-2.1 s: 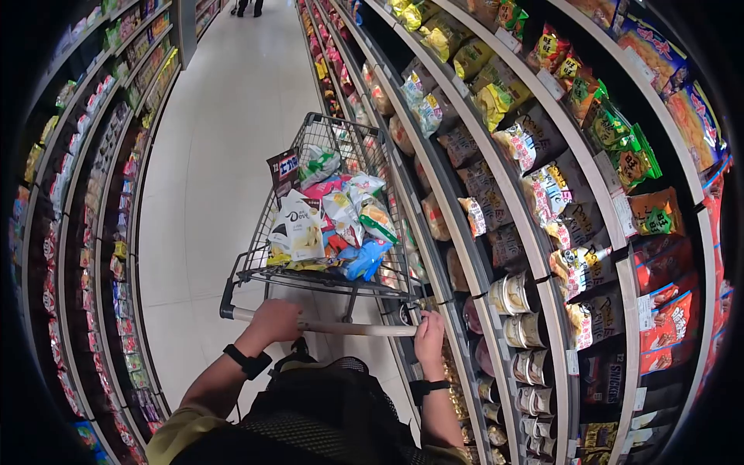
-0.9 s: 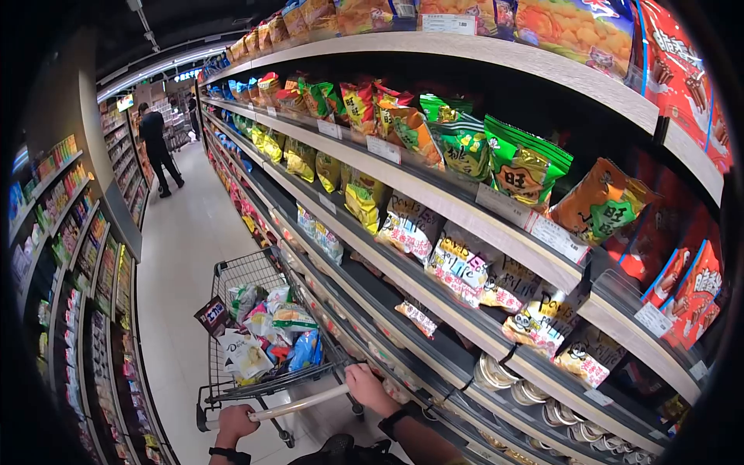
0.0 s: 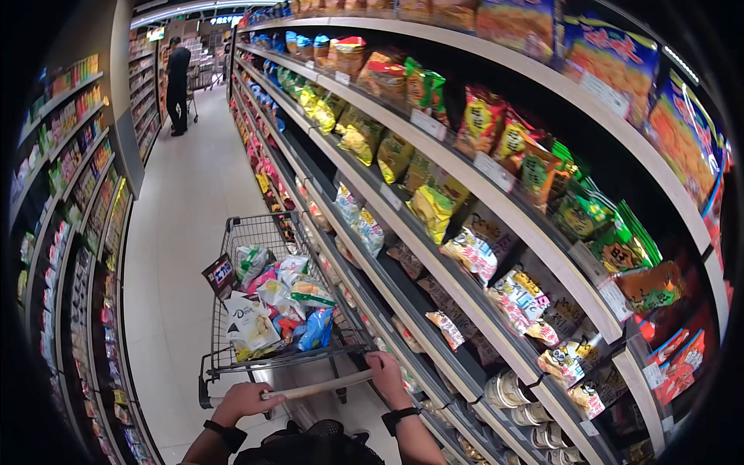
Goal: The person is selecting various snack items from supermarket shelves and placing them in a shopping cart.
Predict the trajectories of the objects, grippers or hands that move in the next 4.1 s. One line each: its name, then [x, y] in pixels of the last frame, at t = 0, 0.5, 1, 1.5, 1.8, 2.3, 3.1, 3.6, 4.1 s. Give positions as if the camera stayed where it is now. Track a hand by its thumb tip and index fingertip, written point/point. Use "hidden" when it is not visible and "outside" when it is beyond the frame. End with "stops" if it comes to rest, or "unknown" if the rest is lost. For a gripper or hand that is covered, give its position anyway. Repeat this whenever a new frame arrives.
metal shopping cart: [277, 298] [253, 282] [259, 264] [270, 252] [272, 246] [267, 226] [260, 206] stops
left hand: [283, 400]/[269, 392] [262, 369]/[250, 371] [251, 337]/[242, 340] [247, 315]/[239, 320] [246, 305]/[241, 310] [276, 291]/[272, 285] [274, 271]/[277, 265] [277, 276]/[278, 269] [278, 278]/[280, 269]
right hand: [375, 354]/[372, 352] [360, 338]/[356, 335] [346, 313]/[345, 310] [339, 296]/[347, 285] [337, 285]/[345, 277] [330, 265]/[339, 260] [428, 204]/[458, 210] [441, 197]/[455, 212] [447, 195]/[460, 208]

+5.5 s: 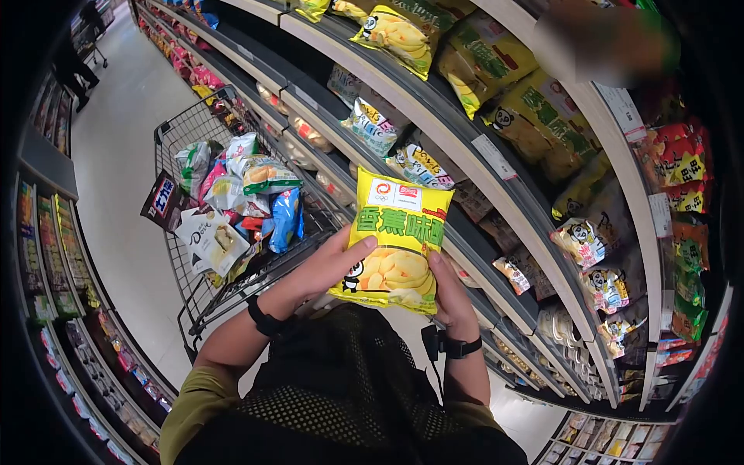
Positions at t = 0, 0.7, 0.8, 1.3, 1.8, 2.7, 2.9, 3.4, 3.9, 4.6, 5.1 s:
yellow banana snack bag: [395, 241] [403, 223] [391, 216] [347, 239] [358, 250] [357, 240] [349, 241] [359, 272] [376, 246] [265, 214] [190, 175]
left hand: [374, 236]/[383, 228] [364, 243]/[349, 219] [372, 251]/[361, 221] [316, 221]/[348, 215] [320, 234]/[359, 231] [358, 272]/[359, 245] [338, 269]/[347, 236] [306, 275]/[356, 256] [336, 248]/[359, 243] [246, 235]/[242, 218] [174, 182]/[184, 182]
right hand: [427, 250]/[411, 238] [416, 242]/[429, 208] [396, 250]/[425, 208] [397, 260]/[408, 220] [402, 273]/[395, 238] [379, 302]/[390, 252] [374, 334]/[376, 280] [411, 285]/[410, 238] [397, 275]/[404, 235] [372, 267]/[377, 231] [384, 275]/[381, 252]

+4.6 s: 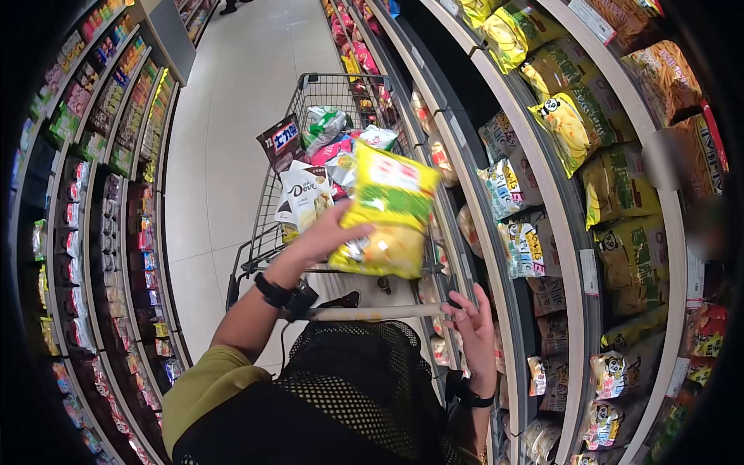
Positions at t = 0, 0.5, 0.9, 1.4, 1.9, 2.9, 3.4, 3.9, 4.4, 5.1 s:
metal shopping cart: [331, 195] [331, 195] [331, 195] [331, 195] [346, 194] [339, 222] [338, 237] [342, 255] [351, 240] [365, 194]
yellow banana snack bag: [387, 213] [324, 135] stops
left hand: [373, 224]/[370, 205] [312, 132]/[320, 138] [322, 128]/[328, 134] [376, 163]/[370, 138] [400, 329]/[402, 305] [393, 330]/[390, 315] [391, 340]/[380, 323] [396, 348]/[413, 342] [404, 336]/[424, 322] [409, 310]/[418, 295]
right hand: [458, 310]/[475, 283] [458, 321]/[465, 301] [464, 339]/[470, 322] [447, 319]/[451, 305] [442, 364]/[449, 353] [382, 445]/[386, 436] [381, 446]/[386, 437] [390, 441]/[395, 432] [424, 426]/[428, 417] [475, 377]/[475, 371]

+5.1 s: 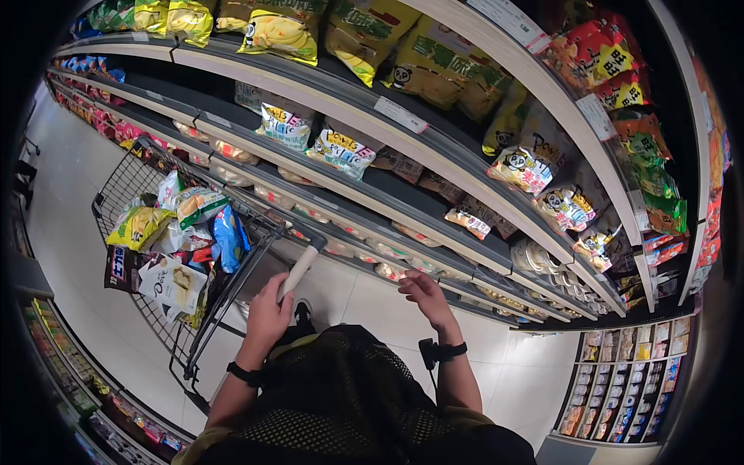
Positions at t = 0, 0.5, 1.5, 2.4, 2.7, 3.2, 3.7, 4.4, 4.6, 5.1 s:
metal shopping cart: [180, 246] [179, 240] [222, 247] [265, 264] [259, 258] stops
white and orange Powers for Life snack bag: [471, 217] [471, 217] [467, 223] [472, 237] [464, 242] [453, 250] [446, 249] [446, 247] [446, 247] [439, 239]
left hand: [290, 290]/[285, 273] [286, 283]/[273, 273] [336, 269]/[320, 269] [398, 291]/[378, 283] [448, 263]/[428, 246] [449, 247]/[442, 242] [442, 237]/[436, 241] [439, 235]/[432, 237] [439, 237]/[432, 237] [434, 231]/[428, 228]
right hand: [404, 280]/[402, 274] [422, 253]/[418, 250] [487, 223]/[487, 221] [491, 230]/[485, 225] [481, 251]/[474, 240] [471, 262]/[463, 246] [469, 251]/[457, 245] [473, 251]/[460, 245] [472, 252]/[459, 245] [468, 259]/[456, 245]

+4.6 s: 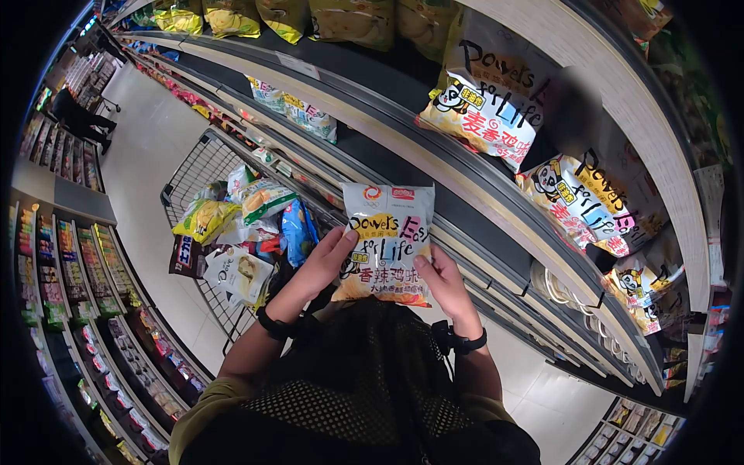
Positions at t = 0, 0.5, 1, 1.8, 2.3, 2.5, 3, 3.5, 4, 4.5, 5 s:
white and orange Powers for Life snack bag: [386, 245] [375, 233] [365, 224] [385, 248] [381, 234] [365, 232] [348, 229] [404, 219] [361, 238] [249, 257] [255, 254]
left hand: [353, 229]/[365, 230] [341, 221]/[354, 218] [326, 211]/[343, 210] [350, 232]/[357, 226] [358, 260]/[343, 220] [340, 254]/[335, 216] [294, 249]/[329, 246] [331, 263]/[333, 229] [290, 268]/[292, 239] [227, 261]/[225, 257] [220, 267]/[200, 261]
right hand: [416, 257]/[410, 245] [408, 265]/[406, 245] [401, 269]/[396, 255] [399, 262]/[398, 239] [375, 271]/[387, 226] [370, 280]/[379, 227] [379, 274]/[374, 251] [390, 271]/[387, 239] [343, 278]/[335, 251] [365, 254]/[356, 243] [370, 255]/[363, 242]

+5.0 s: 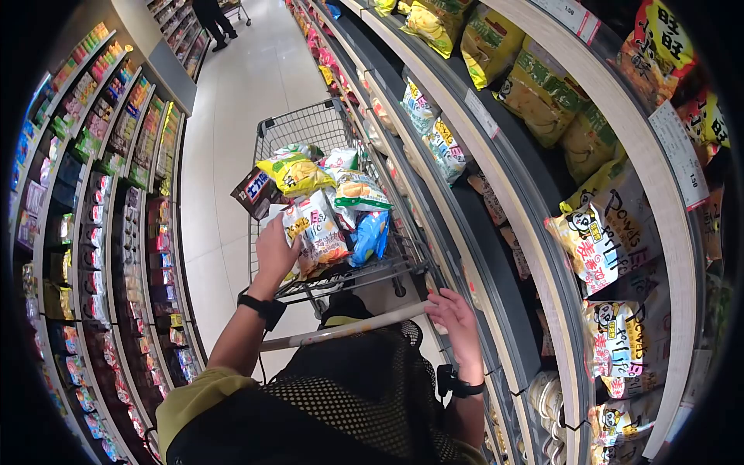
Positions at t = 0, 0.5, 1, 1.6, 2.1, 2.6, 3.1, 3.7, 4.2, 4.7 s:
metal shopping cart: [320, 215] [320, 215] [325, 209] [306, 198] [271, 184] [252, 176] [249, 166] [255, 138] [265, 114] [263, 103]
white and orange Powers for Life snack bag: [314, 232] [302, 220] stops
left hand: [296, 230]/[280, 212] [337, 298]/[325, 285] [345, 314]/[330, 317] [296, 325]/[295, 313] [246, 294]/[243, 280] [220, 276]/[217, 256] [216, 260]/[212, 245] [215, 217]/[215, 206] [226, 180]/[227, 173] [225, 162]/[224, 157]
right hand: [443, 302]/[441, 288] [427, 312]/[430, 289] [421, 310]/[423, 294] [397, 289]/[396, 273] [334, 281]/[335, 263] [316, 263]/[318, 252] [306, 240]/[307, 229] [300, 199]/[299, 188] [304, 154]/[303, 147] [301, 140]/[300, 130]

